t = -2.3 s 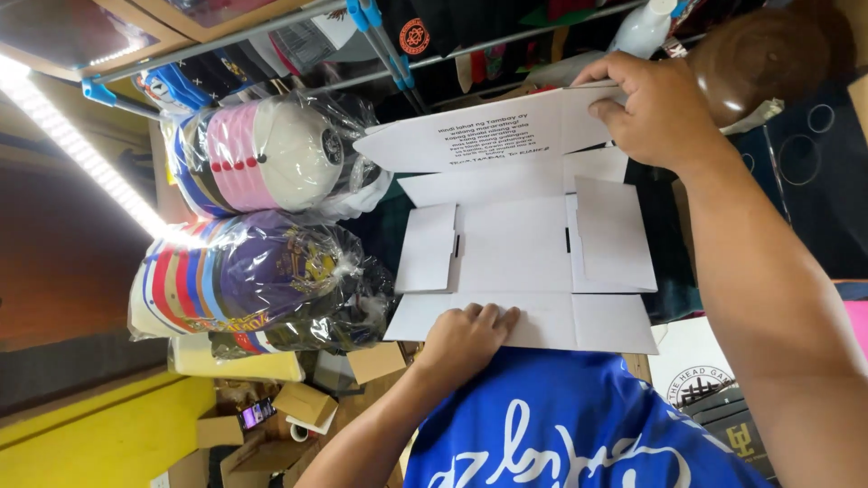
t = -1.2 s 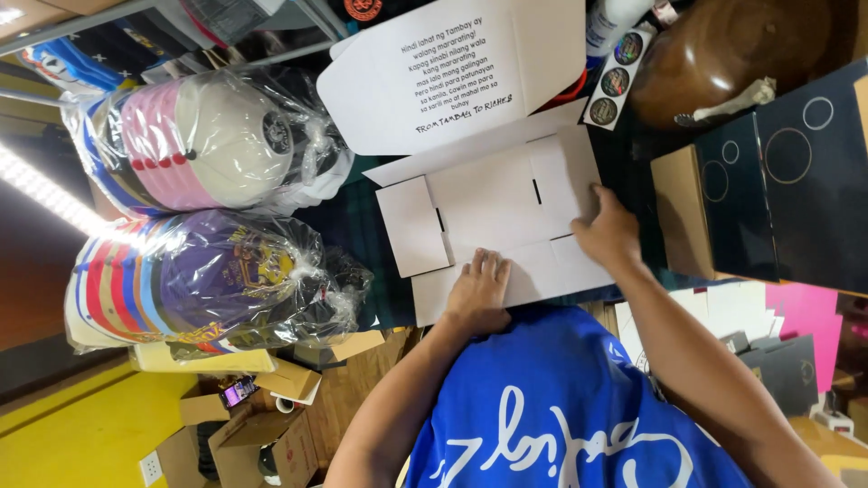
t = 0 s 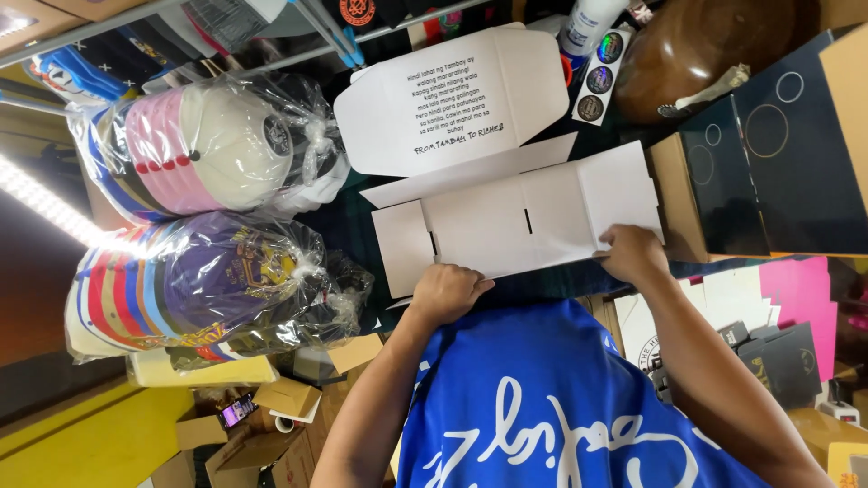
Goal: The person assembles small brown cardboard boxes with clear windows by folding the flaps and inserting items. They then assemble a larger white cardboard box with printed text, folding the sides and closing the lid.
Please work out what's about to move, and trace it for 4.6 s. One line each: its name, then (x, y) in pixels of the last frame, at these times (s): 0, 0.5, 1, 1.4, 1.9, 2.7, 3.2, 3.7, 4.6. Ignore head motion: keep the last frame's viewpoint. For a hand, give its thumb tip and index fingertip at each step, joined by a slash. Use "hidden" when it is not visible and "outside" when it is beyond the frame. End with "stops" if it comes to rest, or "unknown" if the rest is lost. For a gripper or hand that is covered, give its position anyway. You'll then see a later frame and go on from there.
left hand: (491, 283)/(479, 280) (498, 300)/(480, 288) (466, 276)/(448, 279) (393, 327)/(390, 304) (456, 276)/(460, 265) (447, 256)/(438, 250) (436, 242)/(399, 223) (419, 235)/(369, 182) (425, 240)/(422, 246)
right hand: (612, 257)/(602, 240) (551, 217)/(551, 216) (536, 261)/(541, 220) (549, 262)/(557, 215) (546, 259)/(531, 217) (534, 188)/(585, 143) (555, 186)/(560, 189) (555, 272)/(562, 225) (520, 235)/(534, 216)

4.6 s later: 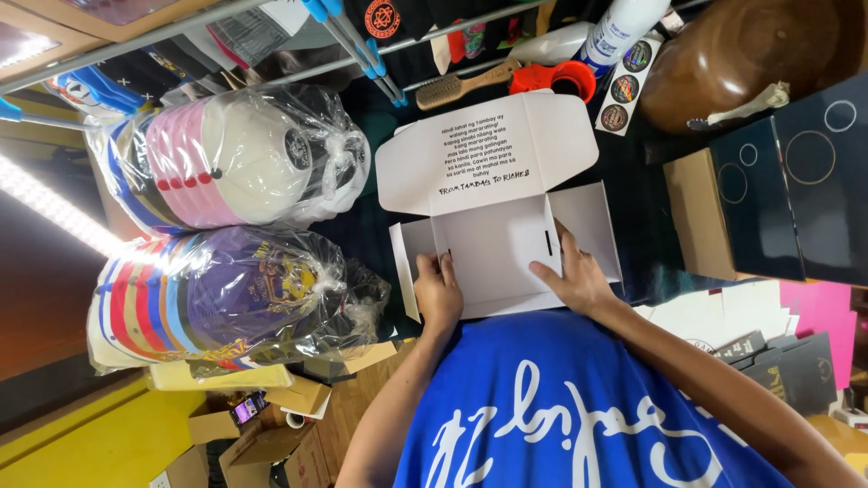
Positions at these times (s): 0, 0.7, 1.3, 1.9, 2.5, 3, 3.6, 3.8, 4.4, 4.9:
white printed cardboard box: (492, 222) (496, 224) (491, 222) (495, 228) (494, 227) (492, 225) (483, 221) (483, 213) (488, 214) (504, 209)
left hand: (443, 257)/(440, 262) (461, 270)/(435, 228) (568, 242)/(572, 225) (577, 248)/(575, 227) (584, 254)/(576, 243) (563, 254)/(562, 233) (491, 228)/(519, 228) (480, 218)/(503, 218) (574, 233)/(548, 237) (555, 243)/(540, 232)
right hand: (541, 255)/(553, 234) (556, 253)/(564, 242) (547, 273)/(557, 246) (621, 266)/(612, 228) (584, 292)/(614, 226) (554, 307)/(568, 231) (539, 261)/(565, 218) (539, 253)/(556, 228) (538, 267)/(551, 235) (576, 255)/(587, 239)

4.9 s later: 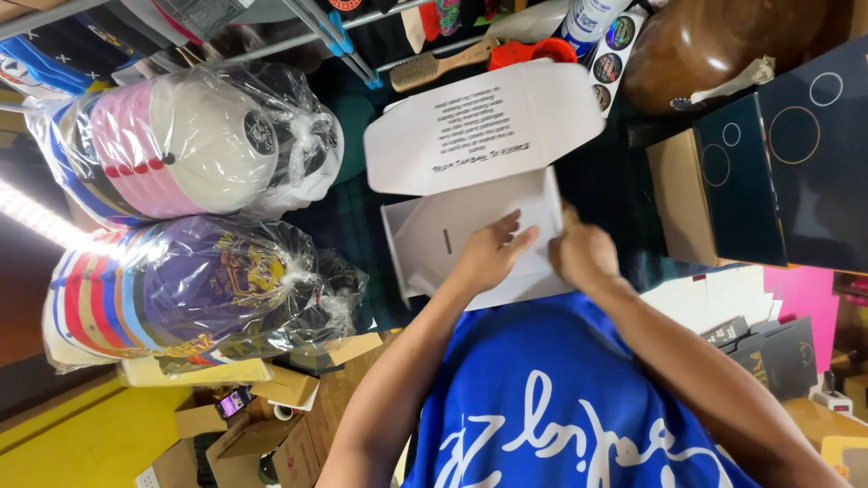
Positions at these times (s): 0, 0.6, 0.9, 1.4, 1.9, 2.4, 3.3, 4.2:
white printed cardboard box: (481, 194) (536, 192) (537, 186) (538, 190) (534, 189) (538, 190) (535, 183) (533, 175)
left hand: (530, 229)/(517, 217) (484, 257)/(440, 199) (478, 226)/(467, 204) (480, 223)/(475, 195) (485, 224)/(487, 216) (482, 245)/(482, 212) (456, 277)/(458, 253) (496, 261)/(475, 244)
right hand: (555, 241)/(567, 225) (490, 297)/(519, 274) (492, 272)/(506, 280) (491, 269)/(502, 273) (493, 273)/(498, 243) (492, 280)/(482, 223) (493, 277)/(483, 223) (524, 221)/(520, 205)

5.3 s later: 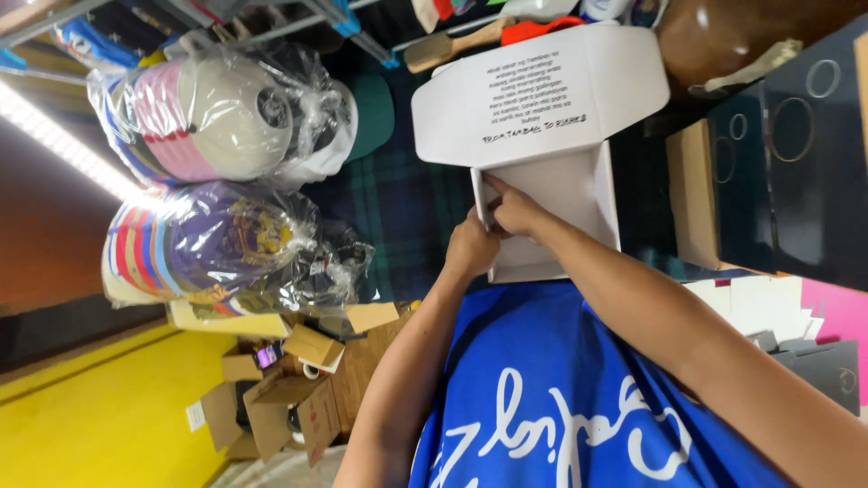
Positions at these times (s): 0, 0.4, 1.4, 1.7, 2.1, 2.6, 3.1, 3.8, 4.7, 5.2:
white printed cardboard box: (540, 163) (543, 158) (475, 204) (469, 215) (463, 255) (467, 235) (468, 253) (479, 214) (482, 209) (470, 221)
left hand: (496, 230)/(483, 210) (498, 231)/(479, 207) (395, 201)/(383, 177) (366, 206)/(351, 194) (365, 233)/(360, 227) (419, 258)/(406, 235) (403, 301)/(420, 264) (423, 256)/(421, 231) (429, 272)/(426, 257) (389, 206)/(393, 209)
right hand: (497, 221)/(481, 179) (496, 236)/(487, 241) (546, 177)/(574, 141) (587, 187)/(620, 167) (570, 222)/(572, 215) (524, 241)/(536, 244) (512, 265)/(532, 266) (514, 256)/(538, 229) (541, 256)/(554, 248) (545, 200)/(553, 195)

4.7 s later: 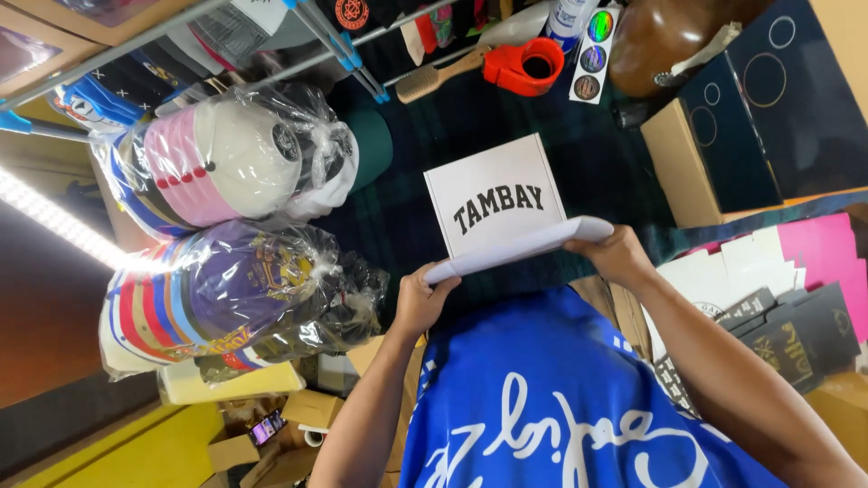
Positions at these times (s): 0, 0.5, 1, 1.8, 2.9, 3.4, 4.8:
white printed cardboard box: (499, 214) (496, 223) (493, 231) (498, 252) (492, 252) (493, 244) (491, 227)
left hand: (461, 282)/(454, 269) (419, 218)/(421, 223) (438, 247)/(411, 202) (419, 254)/(423, 224) (419, 282)/(426, 261) (426, 271)/(432, 251) (470, 310)/(446, 265)
right hand: (561, 249)/(570, 241) (560, 193)/(565, 188) (575, 196)/(547, 166) (563, 209)/(532, 208) (553, 223)/(531, 200) (559, 210)/(534, 200) (554, 249)/(560, 224)

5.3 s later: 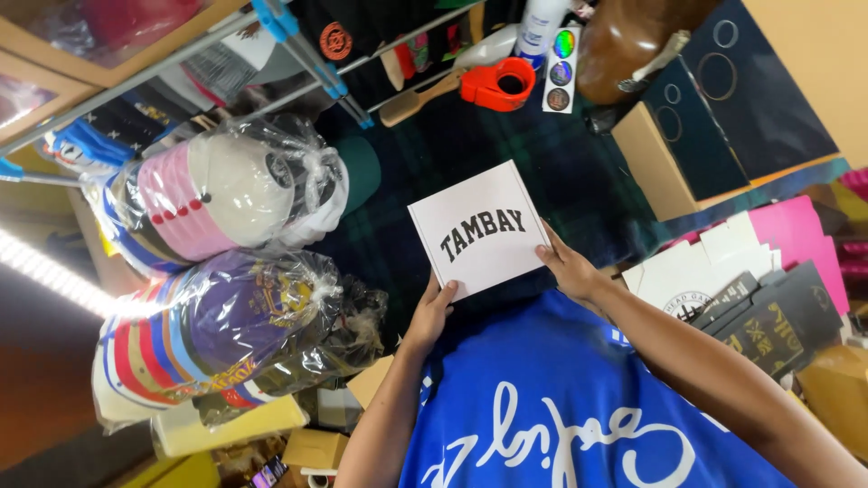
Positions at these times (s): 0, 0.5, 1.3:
white printed cardboard box: (480, 230) (488, 262) (485, 258)
left hand: (459, 272)/(439, 257) (459, 299)/(438, 284) (447, 298)/(440, 288)
right hand: (534, 247)/(538, 221) (531, 291)/(543, 261) (531, 283)/(538, 252)

